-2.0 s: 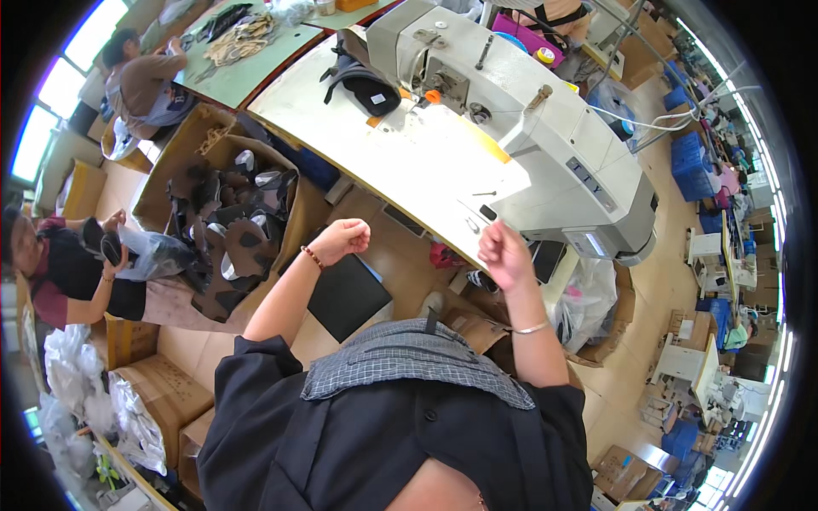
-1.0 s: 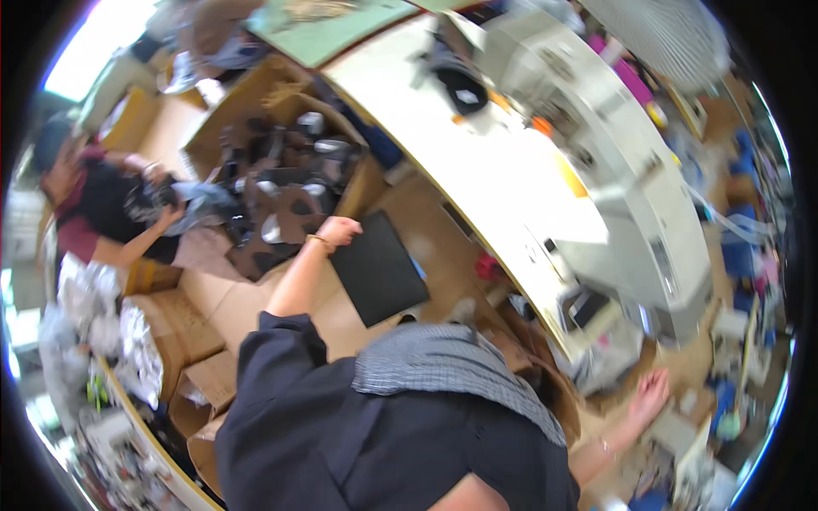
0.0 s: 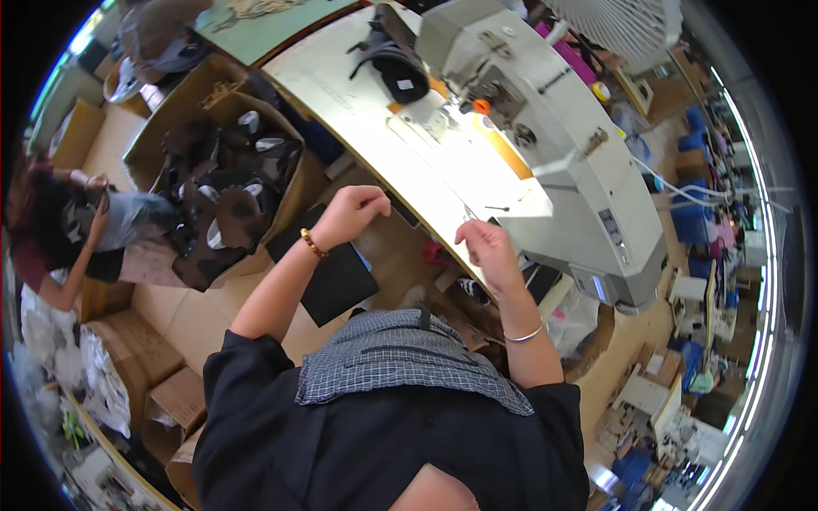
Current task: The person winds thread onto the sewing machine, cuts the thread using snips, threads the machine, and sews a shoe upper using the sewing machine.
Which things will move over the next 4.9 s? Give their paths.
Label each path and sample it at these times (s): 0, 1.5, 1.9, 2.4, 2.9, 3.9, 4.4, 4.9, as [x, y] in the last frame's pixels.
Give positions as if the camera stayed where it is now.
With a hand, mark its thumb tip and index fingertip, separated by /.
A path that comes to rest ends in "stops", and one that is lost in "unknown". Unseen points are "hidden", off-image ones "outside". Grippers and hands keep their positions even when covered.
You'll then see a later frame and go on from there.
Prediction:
left hand: [383, 205]/[382, 213] [351, 187]/[350, 194] [313, 207]/[310, 219] [279, 246]/[284, 256] [226, 262]/[239, 260] [355, 279]/[355, 271] [402, 229]/[391, 237] [471, 279]/[462, 281]
right hand: [464, 228]/[456, 244] [668, 412]/[657, 405] [668, 407]/[662, 403] [603, 364]/[599, 369] [579, 349]/[578, 352] [573, 341]/[572, 339] [662, 419]/[655, 414] [619, 388]/[636, 380]

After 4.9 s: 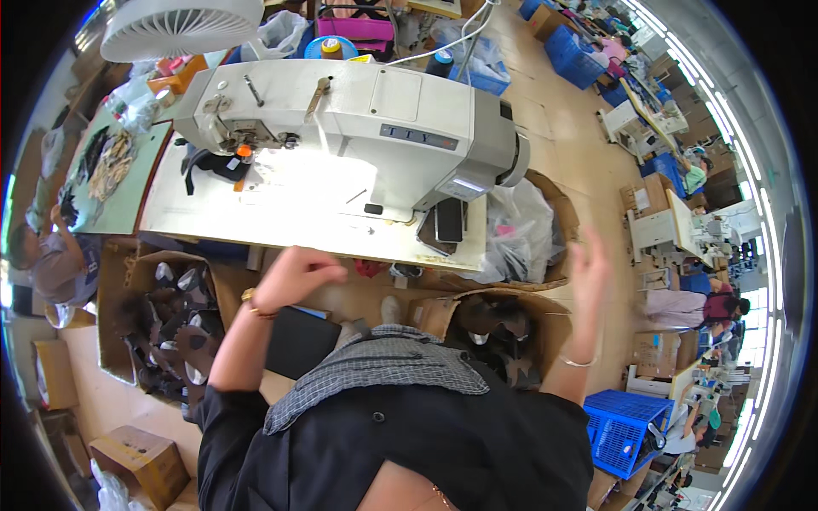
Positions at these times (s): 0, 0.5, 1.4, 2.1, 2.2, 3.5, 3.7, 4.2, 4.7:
left hand: [339, 272]/[337, 279] [341, 201]/[343, 219] [282, 188]/[287, 202] [335, 228]/[348, 239] [336, 230]/[350, 242] [382, 254]/[387, 253] [373, 252]/[372, 255] [296, 174]/[285, 159] [298, 168]/[289, 157]
right hand: [575, 246]/[586, 226] [541, 223]/[528, 231] [611, 262]/[601, 262] [374, 277]/[376, 266] [367, 275]/[370, 264] [390, 258]/[395, 254] [388, 254]/[391, 252] [377, 246]/[380, 245] [392, 246]/[394, 245]

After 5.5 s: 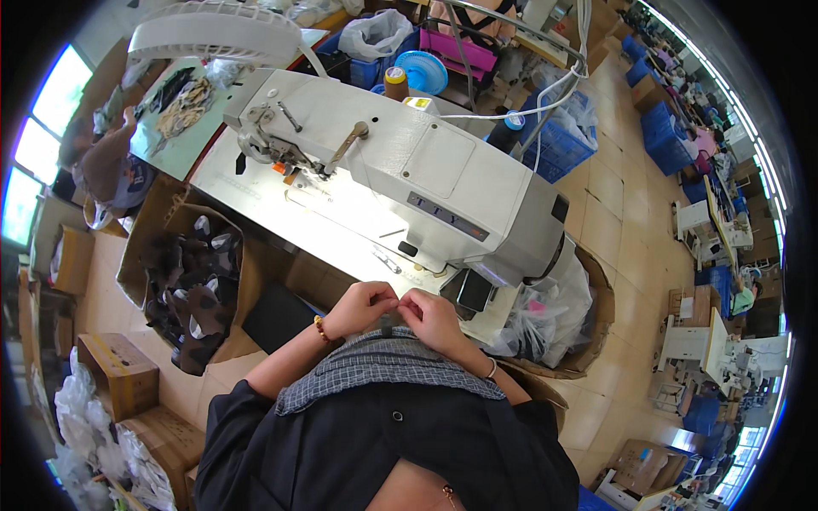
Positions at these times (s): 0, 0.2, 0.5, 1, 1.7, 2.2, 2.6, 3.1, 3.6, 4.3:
left hand: [395, 305]/[394, 305] [388, 302]/[387, 301] [367, 281]/[364, 280] [360, 259]/[358, 263] [424, 342]/[421, 340] [450, 370]/[443, 369] [448, 332]/[441, 344] [432, 324]/[426, 326] [428, 322]/[419, 324] [413, 294]/[407, 296]
right hand: [401, 310]/[405, 306] [396, 305]/[399, 303] [406, 305]/[409, 300] [429, 274]/[439, 256] [435, 351]/[424, 362] [455, 385]/[460, 383] [447, 368]/[460, 356] [434, 336]/[435, 334] [440, 329]/[444, 327] [447, 316]/[445, 321]

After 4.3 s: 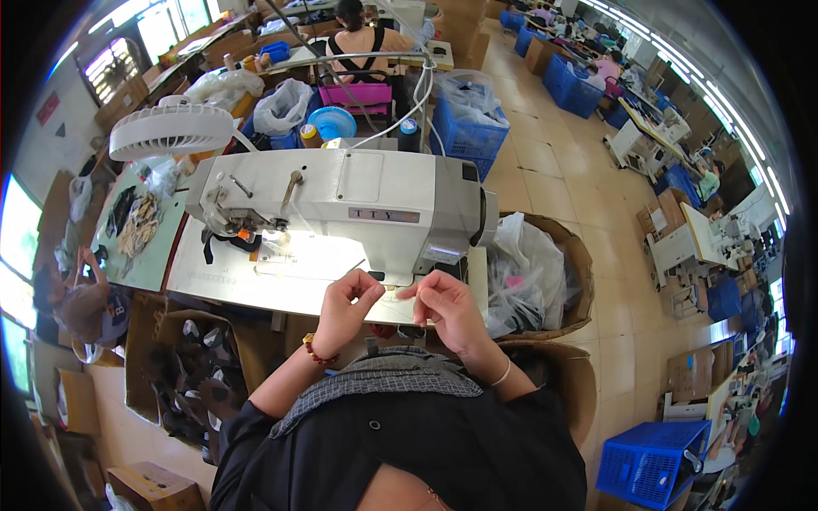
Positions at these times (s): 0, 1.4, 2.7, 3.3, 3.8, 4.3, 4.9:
black thread spool with blue ends: [409, 137] [409, 137] [409, 137] [409, 137] [400, 148] [343, 98] [297, 224]
left hand: [384, 291]/[380, 296] [389, 291]/[390, 293] [381, 290]/[369, 284] [370, 118]/[375, 110] [400, 155]/[407, 140] [350, 102]/[349, 88] [290, 230]/[273, 204]
right hand: [417, 293]/[417, 299] [396, 291]/[401, 286] [432, 255]/[431, 249] [485, 213]/[478, 215] [509, 235]/[504, 239] [520, 235]/[511, 238] [380, 261]/[372, 183]

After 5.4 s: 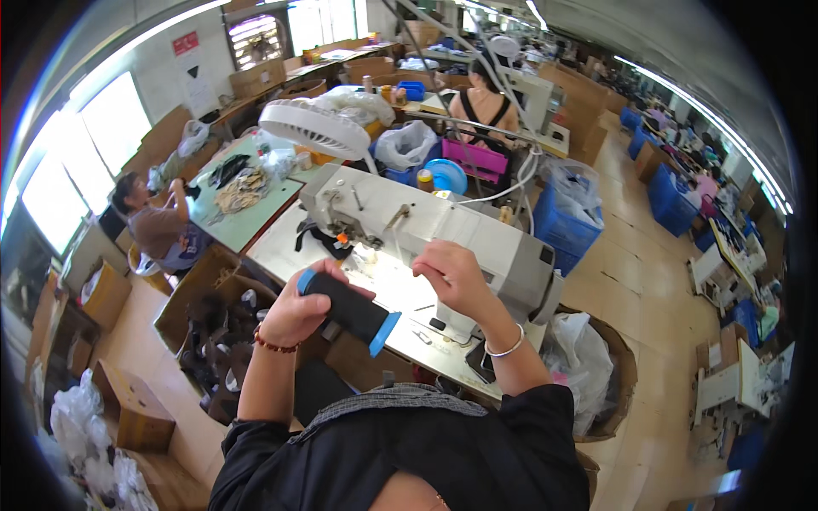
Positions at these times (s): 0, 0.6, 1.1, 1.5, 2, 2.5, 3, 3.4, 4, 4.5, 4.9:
black thread spool with blue ends: [348, 310] [353, 334] [352, 300] [339, 310] [362, 302] [344, 344] [364, 308] [348, 332] [361, 324] [376, 297] [379, 285]
left hand: [332, 306]/[344, 280] [329, 312]/[335, 304] [320, 290]/[324, 289] [317, 283]/[323, 283] [334, 294]/[335, 288] [326, 292]/[336, 290] [332, 289]/[333, 281] [334, 296]/[341, 296] [336, 282]/[344, 290] [345, 275]/[347, 277] [339, 257]/[353, 262]
right hand: [419, 269]/[420, 271] [383, 313]/[383, 318] [355, 350]/[359, 350] [364, 350]/[372, 350] [384, 343]/[385, 338] [391, 345]/[397, 341] [383, 361]/[388, 359] [391, 346]/[396, 340] [393, 353]/[397, 347] [394, 356]/[398, 347] [401, 346]/[405, 338]

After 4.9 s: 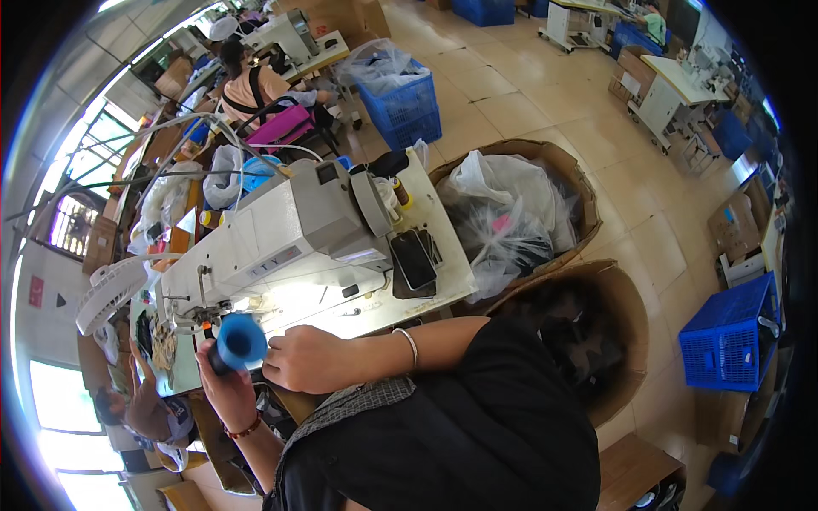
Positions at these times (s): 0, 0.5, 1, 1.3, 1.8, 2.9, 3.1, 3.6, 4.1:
black thread spool with blue ends: [235, 346] [236, 320] [249, 365] [285, 360] [286, 374] [297, 405] [264, 391] [247, 374] [230, 354]
left hand: [200, 354]/[213, 346] [233, 335]/[217, 333] [207, 324]/[232, 328] [249, 326]/[276, 340] [253, 337]/[283, 349] [265, 374]/[290, 377] [249, 383]/[257, 379] [230, 381]/[233, 375] [195, 353]/[211, 349]
right hand: [285, 377]/[282, 368] [288, 329]/[284, 320] [287, 290]/[273, 277] [414, 200]/[410, 194] [383, 199]/[380, 198] [301, 333]/[292, 327] [288, 377]/[291, 374] [288, 398]/[284, 396] [287, 363]/[286, 361]

